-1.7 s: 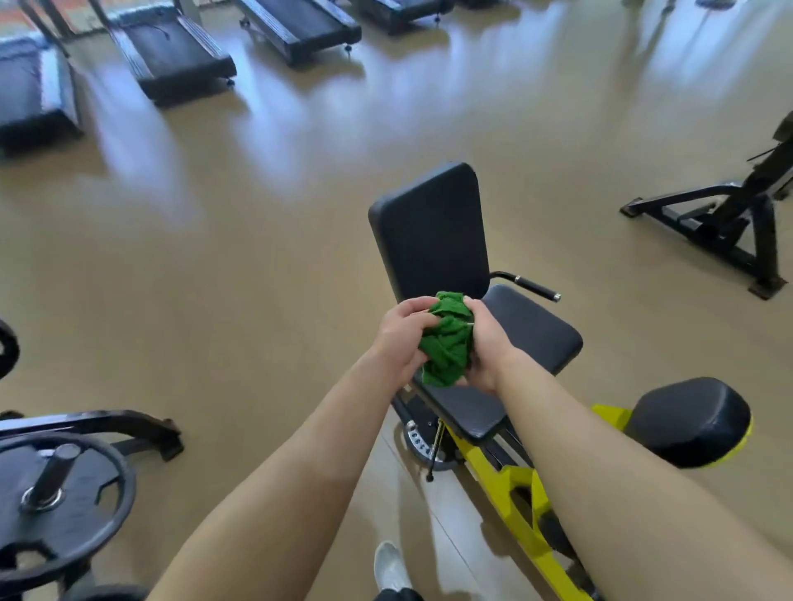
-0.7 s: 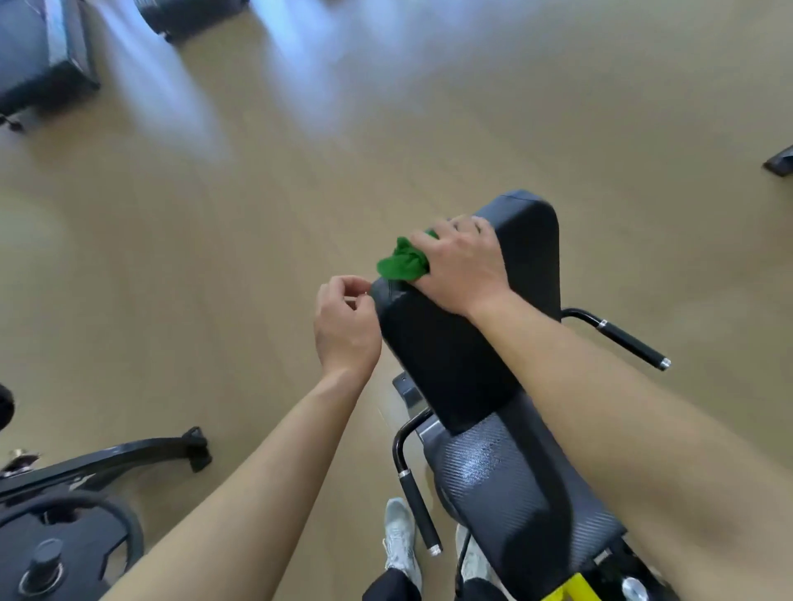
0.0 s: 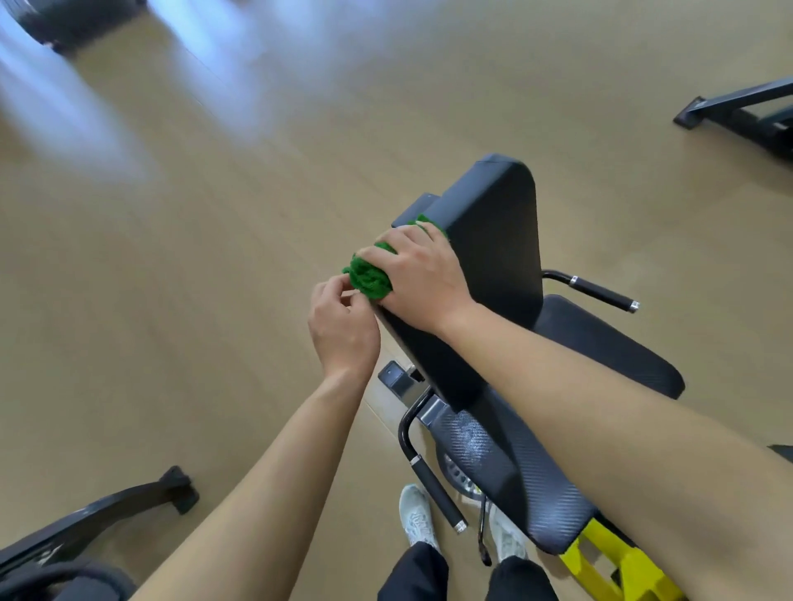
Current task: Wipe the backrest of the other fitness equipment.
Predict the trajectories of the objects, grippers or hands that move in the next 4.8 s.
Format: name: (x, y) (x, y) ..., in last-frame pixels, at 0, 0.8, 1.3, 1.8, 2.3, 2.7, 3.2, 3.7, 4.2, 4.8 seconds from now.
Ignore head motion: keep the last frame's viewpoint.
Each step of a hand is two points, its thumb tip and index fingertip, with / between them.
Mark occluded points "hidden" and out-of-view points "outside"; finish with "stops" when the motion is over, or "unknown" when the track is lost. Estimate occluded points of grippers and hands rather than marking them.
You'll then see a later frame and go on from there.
green towel: (378, 265) (551, 284) (404, 300) (517, 203) (463, 236) (532, 251) (513, 171) (541, 276) (540, 261) (532, 317)
left hand: (351, 298)/(365, 284) (391, 324)/(385, 306) (356, 309)/(374, 286) (399, 275)/(411, 258) (420, 294)/(414, 255) (468, 270)/(456, 215) (490, 263)/(494, 214) (512, 310)/(518, 277) (536, 320)/(545, 303) (511, 369)/(519, 352)
right hand: (372, 280)/(370, 267) (553, 292)/(554, 271) (395, 326)/(386, 289) (512, 221)/(526, 189) (456, 258)/(466, 218) (528, 254)/(538, 242) (528, 168)/(513, 166) (556, 260)/(540, 268) (543, 244)/(539, 268) (534, 310)/(536, 311)

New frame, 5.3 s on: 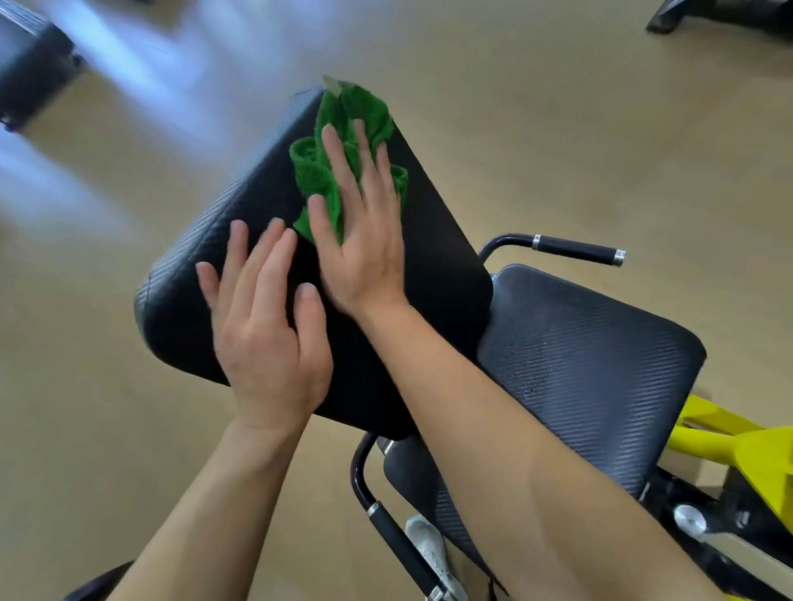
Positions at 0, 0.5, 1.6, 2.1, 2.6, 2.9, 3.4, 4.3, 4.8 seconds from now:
green towel: (346, 161) (466, 332) (373, 294) (353, 321) (332, 349) (212, 352) (367, 470) (133, 339) (140, 334)
left hand: (290, 284)/(281, 234) (354, 359)/(360, 314) (278, 373)/(268, 305) unknown
right hand: (321, 195)/(337, 141) (462, 331)/(471, 336) (353, 297)/(389, 275) unknown

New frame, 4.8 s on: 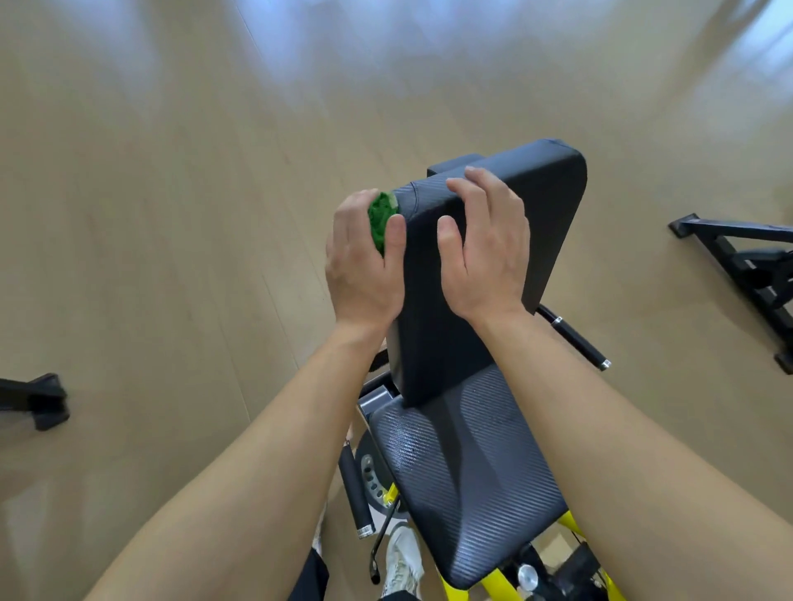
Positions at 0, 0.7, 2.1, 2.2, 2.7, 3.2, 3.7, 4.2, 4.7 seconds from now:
green towel: (380, 221) (396, 215) (379, 267) (377, 242) (386, 364) (411, 410) (415, 408) (427, 404) (437, 400)
left hand: (388, 216)/(375, 200) (383, 205)/(383, 188) (347, 221)/(359, 230) (348, 191)/(360, 198) (370, 341)/(377, 337) (391, 405)/(398, 400) (404, 415)/(413, 413) (427, 412)/(437, 405) (443, 410)/(443, 402)
right hand: (451, 215)/(458, 183) (456, 276)/(486, 235) (469, 342)/(472, 326) (469, 334)/(472, 319) (482, 380)/(480, 371) (430, 418)/(426, 422) (431, 414)/(431, 420) (447, 406)/(439, 405) (457, 396)/(451, 384)

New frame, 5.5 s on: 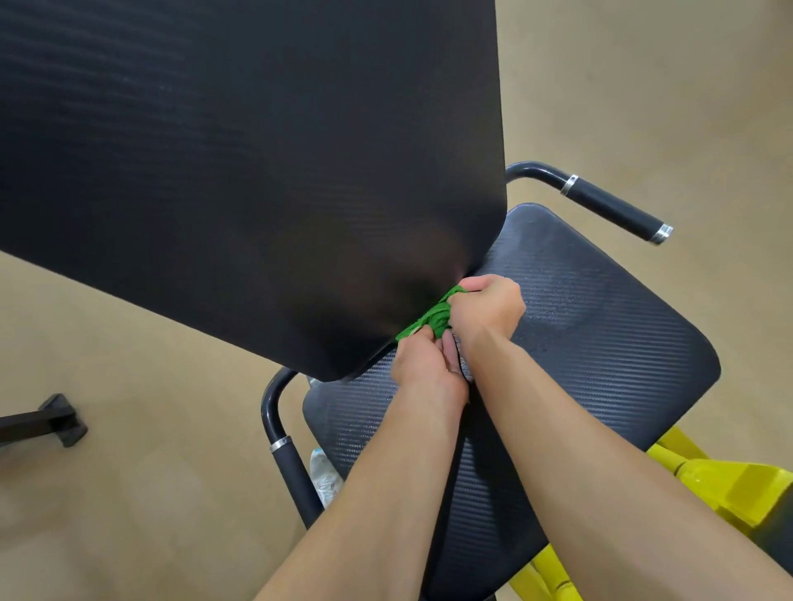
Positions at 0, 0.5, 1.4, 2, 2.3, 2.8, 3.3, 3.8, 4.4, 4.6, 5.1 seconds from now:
green towel: (434, 317) (477, 275) (505, 256) (559, 226) (545, 256) (505, 219) (498, 206) outside (499, 38) (495, 244) (468, 271)
left hand: (431, 330)/(433, 323) (477, 297)/(476, 284) (502, 262)/(507, 261) (564, 258)/(565, 227) (554, 291)/(560, 261) (454, 265)/(487, 246) (443, 205)/(491, 184) outside outside (548, 95)/(538, 55) (404, 288)/(414, 269)
right hand: (459, 300)/(454, 283) (509, 259)/(497, 240) (528, 245)/(520, 236) (584, 197)/(545, 210) (551, 237)/(536, 247) (513, 195)/(496, 195) (501, 149)/(495, 164) outside outside (512, 121)/(502, 129) (518, 234)/(509, 253)

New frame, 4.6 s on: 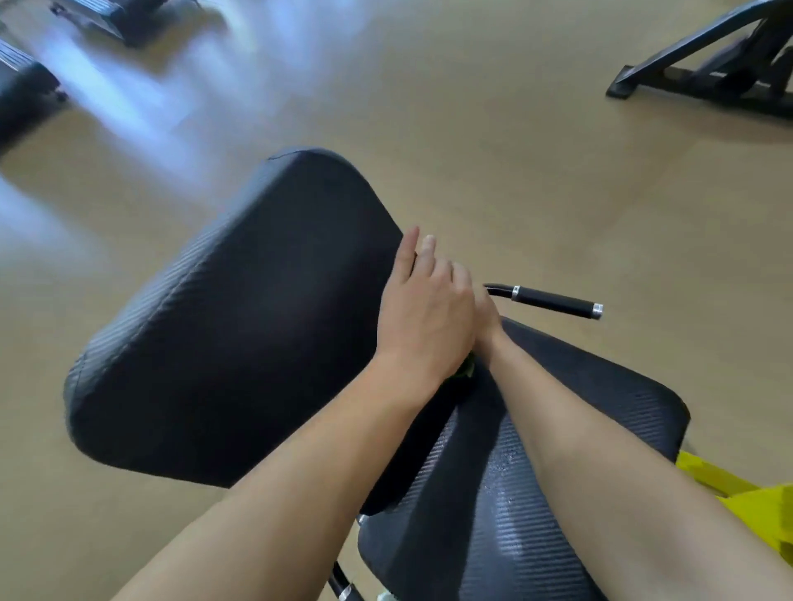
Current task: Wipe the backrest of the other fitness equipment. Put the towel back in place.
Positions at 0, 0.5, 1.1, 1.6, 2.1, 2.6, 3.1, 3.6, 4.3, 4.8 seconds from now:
green towel: (467, 366) (460, 385) outside outside hidden hidden hidden hidden hidden hidden
left hand: (455, 292)/(445, 265) (409, 425)/(414, 405) (356, 572)/(378, 461) outside unknown
right hand: (450, 285)/(444, 294) (486, 348)/(488, 360) (403, 545)/(384, 572) outside unknown

